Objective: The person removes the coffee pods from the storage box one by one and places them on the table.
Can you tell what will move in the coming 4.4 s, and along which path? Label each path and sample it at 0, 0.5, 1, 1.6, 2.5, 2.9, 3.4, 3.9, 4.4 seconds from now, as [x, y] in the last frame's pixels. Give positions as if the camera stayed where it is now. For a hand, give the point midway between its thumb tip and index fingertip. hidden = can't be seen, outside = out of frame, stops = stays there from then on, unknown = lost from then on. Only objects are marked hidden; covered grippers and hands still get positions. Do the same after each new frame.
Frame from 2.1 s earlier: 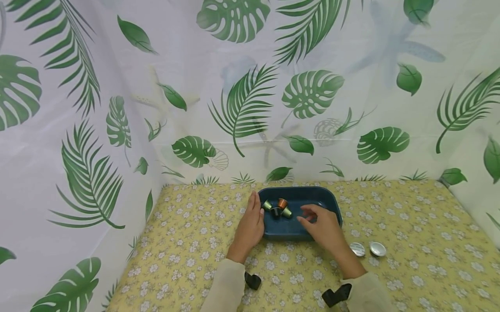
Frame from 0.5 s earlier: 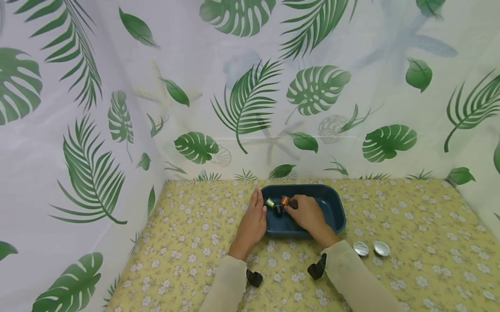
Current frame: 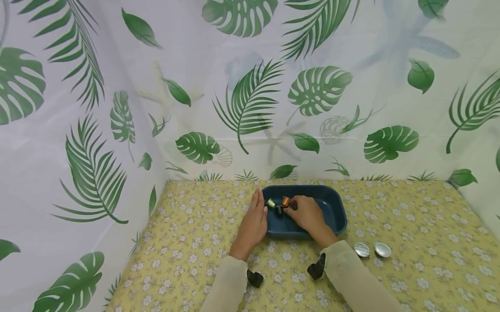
light green coffee pod: [289, 209] [290, 209] [291, 209] [295, 209] [304, 213] [308, 214] [313, 214] [317, 217] [322, 221]
right hand: [292, 202] [292, 203] [294, 203] [297, 202] [307, 206] [311, 208] [315, 209] [319, 211] [323, 215]

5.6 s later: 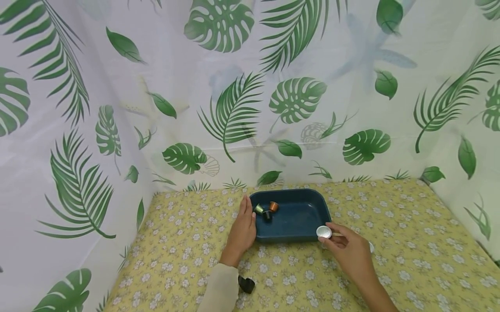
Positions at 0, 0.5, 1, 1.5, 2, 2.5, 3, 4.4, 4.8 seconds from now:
light green coffee pod: [324, 232] [332, 242] [339, 250] [345, 261] [350, 264] stops
right hand: [325, 225] [331, 231] [337, 240] [342, 251] [346, 254] [347, 256] [347, 255] [358, 243] [340, 230]

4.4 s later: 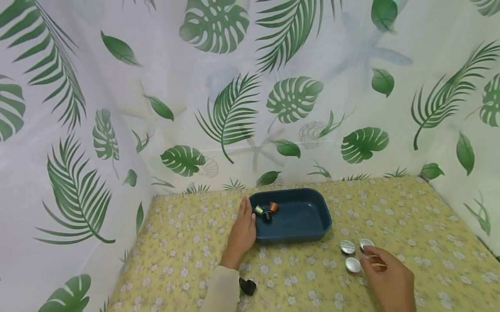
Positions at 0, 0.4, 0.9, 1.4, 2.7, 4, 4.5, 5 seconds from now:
right hand: [358, 242] [340, 229] [317, 220] [303, 215] [285, 209] [274, 210] stops

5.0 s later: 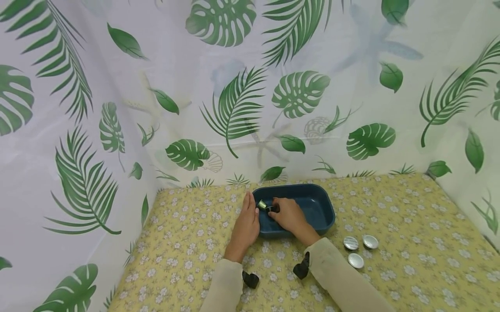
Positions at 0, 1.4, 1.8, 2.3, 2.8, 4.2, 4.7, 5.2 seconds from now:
black coffee pod: [271, 209] [270, 210] [270, 210] [270, 209] [272, 207] [286, 209] [292, 210] [299, 214]
right hand: [275, 205] [274, 208] [275, 209] [274, 207] [275, 202] [290, 204] [297, 205] [303, 210]

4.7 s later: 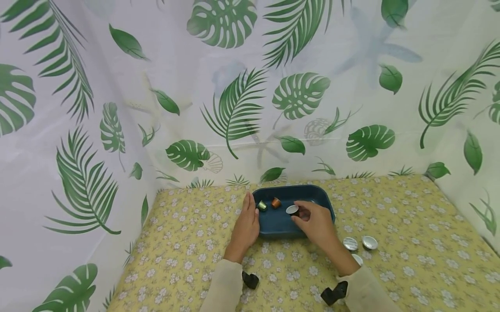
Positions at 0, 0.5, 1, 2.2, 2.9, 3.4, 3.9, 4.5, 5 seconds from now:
black coffee pod: [292, 211] [299, 215] [308, 219] [340, 237] [358, 248] [368, 252] [374, 257] [375, 261] [375, 261]
right hand: [297, 206] [303, 211] [310, 215] [338, 230] [355, 239] [364, 245] [369, 249] [370, 252] [370, 254]

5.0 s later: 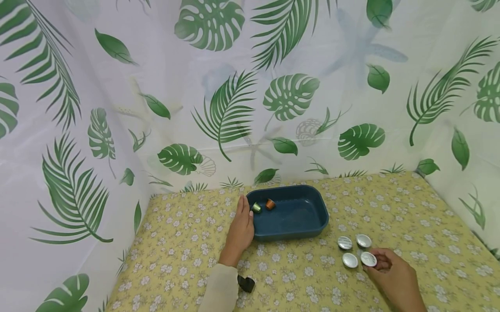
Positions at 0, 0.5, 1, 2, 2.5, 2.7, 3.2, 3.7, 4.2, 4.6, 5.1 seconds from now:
right hand: [364, 252] [363, 252] [365, 252] [357, 232] [328, 216] [318, 212] [302, 204] [296, 203] [290, 201] [286, 201] [281, 198]

